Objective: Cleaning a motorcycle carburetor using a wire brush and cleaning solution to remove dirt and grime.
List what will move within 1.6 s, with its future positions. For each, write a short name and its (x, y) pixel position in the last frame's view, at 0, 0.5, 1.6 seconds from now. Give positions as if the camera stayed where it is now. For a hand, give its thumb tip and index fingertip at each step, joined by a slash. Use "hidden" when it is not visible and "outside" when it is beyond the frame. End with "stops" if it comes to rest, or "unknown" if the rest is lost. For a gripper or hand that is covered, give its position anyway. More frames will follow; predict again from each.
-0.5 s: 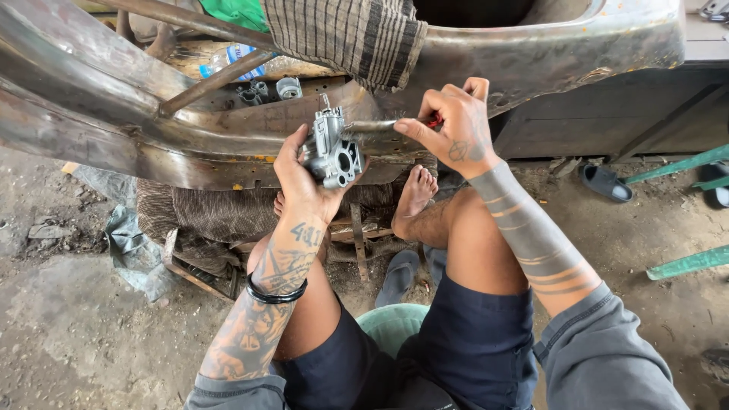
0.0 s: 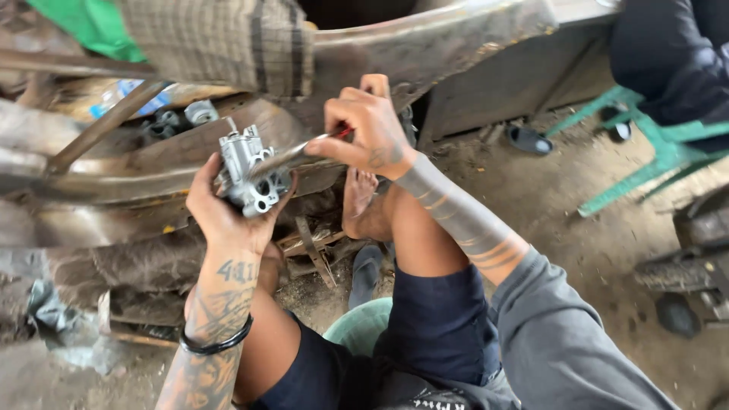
silver metal carburetor: (253, 173) (449, 130) (728, 211)
wire brush with red handle: (296, 151) (547, 121) outside
left hand: (221, 158)/(236, 148) (429, 95)/(462, 103) (725, 162)/outside
right hand: (311, 148)/(343, 135) (555, 138)/(612, 117) outside

